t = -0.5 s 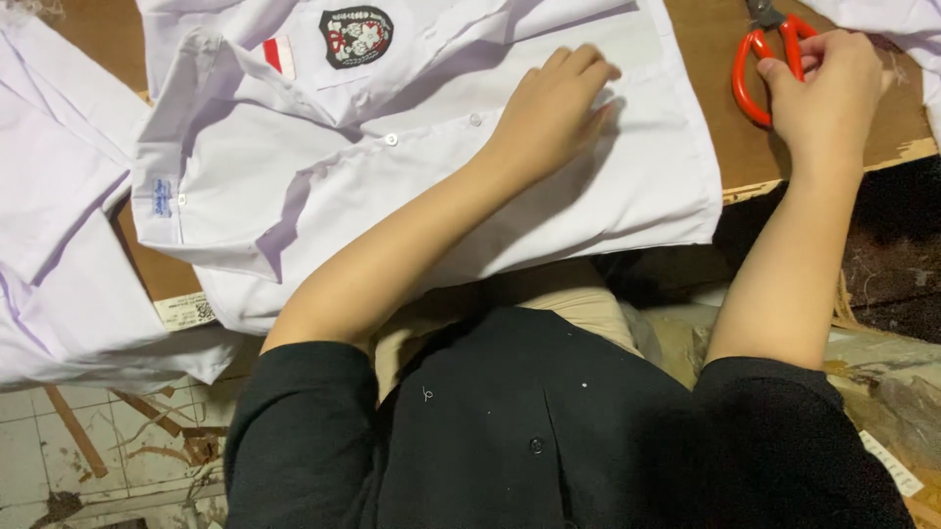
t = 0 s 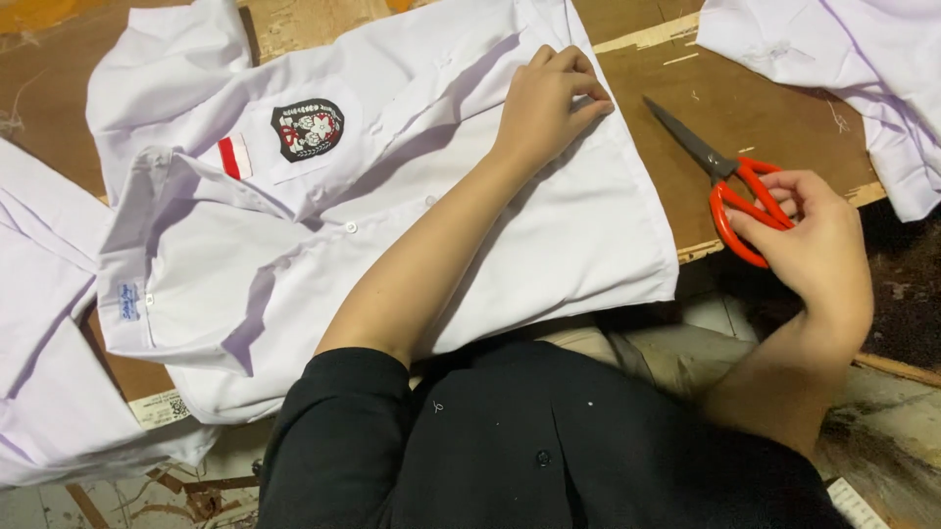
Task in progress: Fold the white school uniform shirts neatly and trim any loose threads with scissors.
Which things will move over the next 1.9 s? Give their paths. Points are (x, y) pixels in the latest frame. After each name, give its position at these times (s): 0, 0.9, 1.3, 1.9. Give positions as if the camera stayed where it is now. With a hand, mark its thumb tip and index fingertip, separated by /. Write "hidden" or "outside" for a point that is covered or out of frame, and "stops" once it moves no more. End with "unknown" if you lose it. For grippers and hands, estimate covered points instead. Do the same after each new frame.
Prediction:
red-handled scissors: (725, 172) (702, 159) stops
left hand: (611, 104)/(605, 106) (599, 85)/(590, 98) stops
right hand: (731, 214)/(756, 187) (702, 195)/(744, 172) (703, 198)/(742, 175) (702, 187)/(740, 165)

